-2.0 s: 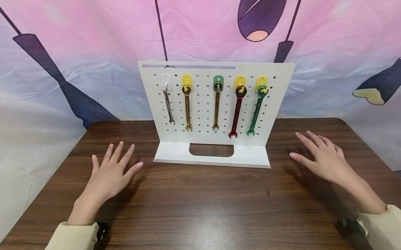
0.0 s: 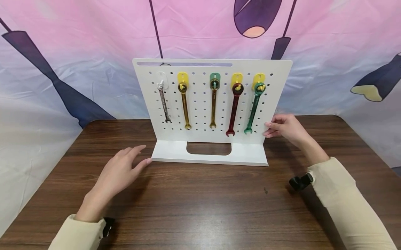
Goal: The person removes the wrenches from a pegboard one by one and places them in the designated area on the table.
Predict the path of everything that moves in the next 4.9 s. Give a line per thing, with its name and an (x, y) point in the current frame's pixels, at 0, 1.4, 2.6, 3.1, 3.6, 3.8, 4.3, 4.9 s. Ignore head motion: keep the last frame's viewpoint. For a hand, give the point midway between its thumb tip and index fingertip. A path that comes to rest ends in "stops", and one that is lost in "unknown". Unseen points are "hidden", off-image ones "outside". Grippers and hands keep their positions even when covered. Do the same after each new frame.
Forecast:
left hand: (143, 153) (189, 143) (215, 129) (228, 125) (239, 120) (242, 119) (249, 111) (252, 106)

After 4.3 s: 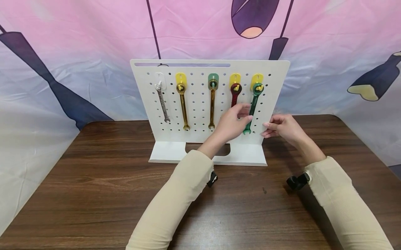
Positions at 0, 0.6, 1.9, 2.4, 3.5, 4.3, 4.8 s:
green wrench: (253, 109) (253, 113) (259, 123) (262, 120) (227, 140) (206, 162) (202, 178)
left hand: (247, 111) (250, 106) (255, 110) (258, 106) (221, 126) (199, 150) (196, 164)

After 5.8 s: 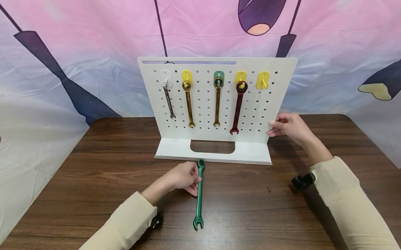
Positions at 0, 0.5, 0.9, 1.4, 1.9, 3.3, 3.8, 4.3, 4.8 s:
left hand: (195, 180) (194, 182) (193, 176) (193, 169) (191, 159) (211, 131) (219, 124) (227, 114) (232, 108)

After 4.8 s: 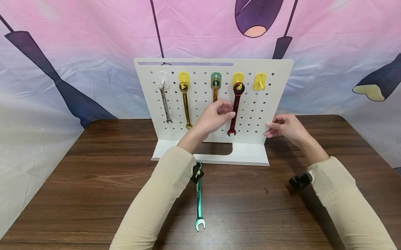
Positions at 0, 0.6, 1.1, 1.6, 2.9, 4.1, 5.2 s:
red wrench: (235, 110) (235, 111) (236, 115) (238, 119) (238, 122) (235, 124) (202, 145)
left hand: (229, 109) (231, 108) (232, 109) (234, 112) (236, 112) (232, 114) (196, 135)

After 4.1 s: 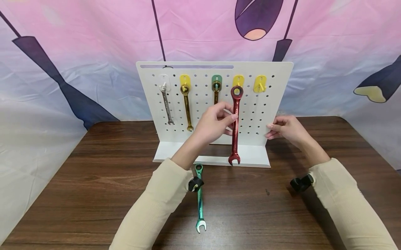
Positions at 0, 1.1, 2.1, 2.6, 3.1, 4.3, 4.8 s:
red wrench: (236, 125) (203, 146) (184, 163) (179, 178) (177, 191) (176, 200) (176, 200)
left hand: (233, 115) (197, 136) (178, 152) (173, 166) (173, 178) (170, 187) (169, 186)

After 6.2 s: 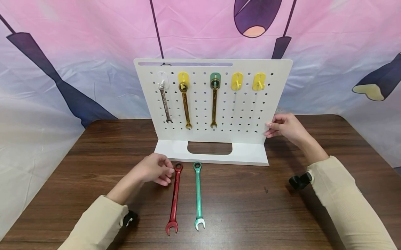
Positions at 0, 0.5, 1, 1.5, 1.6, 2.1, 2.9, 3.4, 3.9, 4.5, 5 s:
gold wrench: (214, 104) (214, 104) (214, 104) (214, 104) (214, 104) (214, 104) (214, 104) (216, 104) (218, 104) (217, 108) (217, 113)
left hand: (168, 171) (171, 163) (175, 154) (183, 141) (184, 139) (194, 125) (206, 105) (208, 101) (211, 100) (211, 103) (211, 106)

